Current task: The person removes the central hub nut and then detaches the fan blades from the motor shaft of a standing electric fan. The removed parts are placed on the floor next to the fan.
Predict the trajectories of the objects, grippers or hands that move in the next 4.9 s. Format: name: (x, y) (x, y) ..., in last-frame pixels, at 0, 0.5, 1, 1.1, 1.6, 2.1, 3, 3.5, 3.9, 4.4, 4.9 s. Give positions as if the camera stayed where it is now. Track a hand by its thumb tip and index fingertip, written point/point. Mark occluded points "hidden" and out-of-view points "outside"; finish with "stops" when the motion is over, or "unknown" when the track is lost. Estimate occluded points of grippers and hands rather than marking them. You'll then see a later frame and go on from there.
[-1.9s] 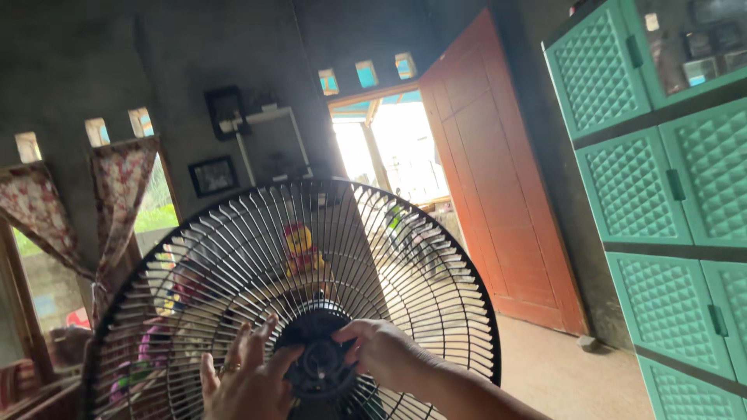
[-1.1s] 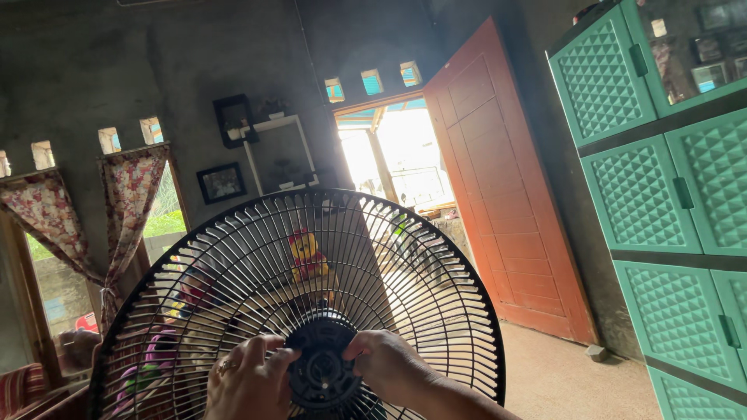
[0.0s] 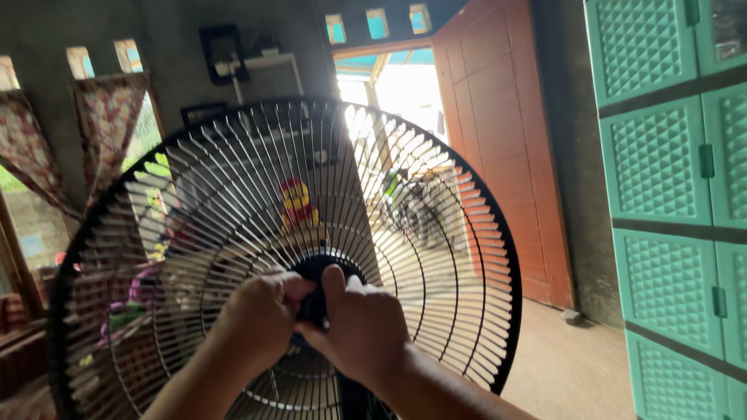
black plastic hub nut: (315, 306) (315, 319) (313, 320) (313, 320) (318, 320) (330, 319) (311, 319) stops
left hand: (290, 297)/(308, 287) (287, 310)/(302, 300) (287, 312)/(302, 303) (286, 312)/(300, 302) (300, 318)/(305, 296) (331, 350)/(306, 298) (301, 344)/(287, 307) (278, 320)/(259, 265) (274, 319)/(269, 276) stops
right hand: (300, 331)/(334, 289) (303, 346)/(327, 300) (302, 345)/(322, 302) (302, 346)/(321, 302) (311, 346)/(333, 297) (358, 349)/(359, 326) (313, 346)/(330, 301) (287, 347)/(328, 301) (292, 336)/(315, 302) (294, 337)/(311, 302) (298, 344)/(323, 304)

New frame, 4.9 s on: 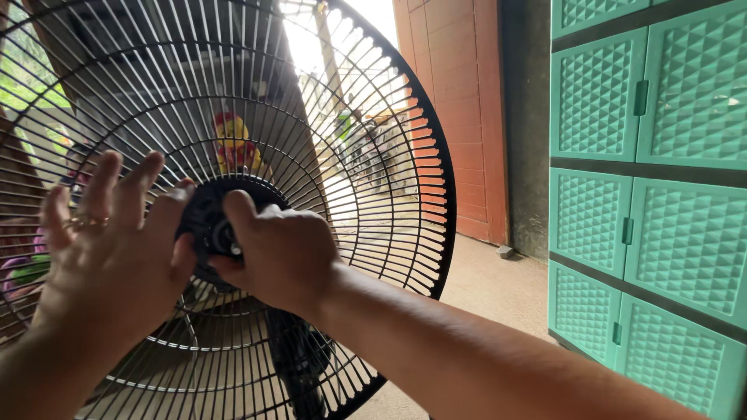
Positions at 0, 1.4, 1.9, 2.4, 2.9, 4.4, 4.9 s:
black plastic hub nut: (224, 236) (228, 233) (242, 228) (247, 230) (244, 232) (217, 235) (220, 232)
left hand: (182, 240)/(173, 182) (53, 300)/(11, 260) (234, 259)/(220, 195) (246, 268)/(212, 217) (247, 266)/(217, 203) (208, 257)/(178, 229) (198, 255)/(187, 234)
right hand: (210, 263)/(241, 217) (215, 264)/(229, 209) (250, 256)/(250, 201) (269, 236)/(274, 216) (280, 244)/(270, 234) (226, 266)/(207, 209) (224, 260)/(210, 201)

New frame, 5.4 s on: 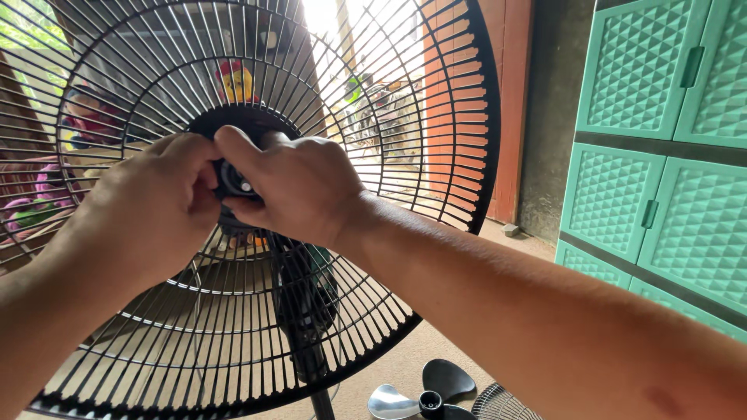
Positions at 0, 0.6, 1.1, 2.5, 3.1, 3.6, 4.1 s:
left hand: (210, 200)/(198, 180) (215, 168)/(207, 158) (225, 149)/(196, 152) (226, 159)/(207, 163) (210, 185)/(222, 160) (214, 170)/(208, 164) (218, 160)/(216, 163)
right hand: (229, 206)/(233, 142) (214, 202)/(260, 149) (208, 202)/(233, 152) (225, 211)/(252, 157) (210, 197)/(250, 153) (210, 206)/(230, 158) (215, 204)/(243, 156)

